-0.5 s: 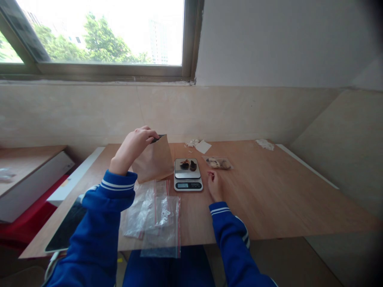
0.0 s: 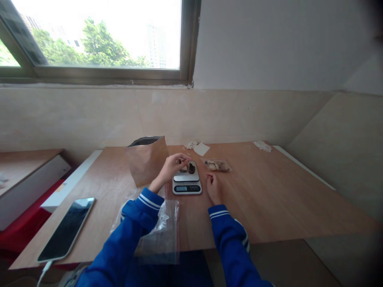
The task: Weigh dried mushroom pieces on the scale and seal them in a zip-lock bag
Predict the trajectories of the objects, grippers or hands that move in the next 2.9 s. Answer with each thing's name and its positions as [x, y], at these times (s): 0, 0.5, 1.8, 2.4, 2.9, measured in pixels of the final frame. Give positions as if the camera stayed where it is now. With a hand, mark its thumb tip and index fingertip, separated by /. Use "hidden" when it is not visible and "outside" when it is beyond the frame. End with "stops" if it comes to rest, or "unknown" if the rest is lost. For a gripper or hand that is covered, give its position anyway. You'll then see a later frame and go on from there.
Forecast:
handful of dried mushroom pieces: [182, 163] [184, 170] [186, 172] stops
left hand: [188, 161]/[190, 160] [187, 166]/[188, 164] [188, 168]/[185, 165] [179, 178]/[181, 172] [179, 173]/[182, 169]
right hand: [209, 176]/[206, 175] [208, 176]/[206, 175] [208, 177]/[205, 175] [208, 176]/[205, 175] [195, 182]/[189, 177]

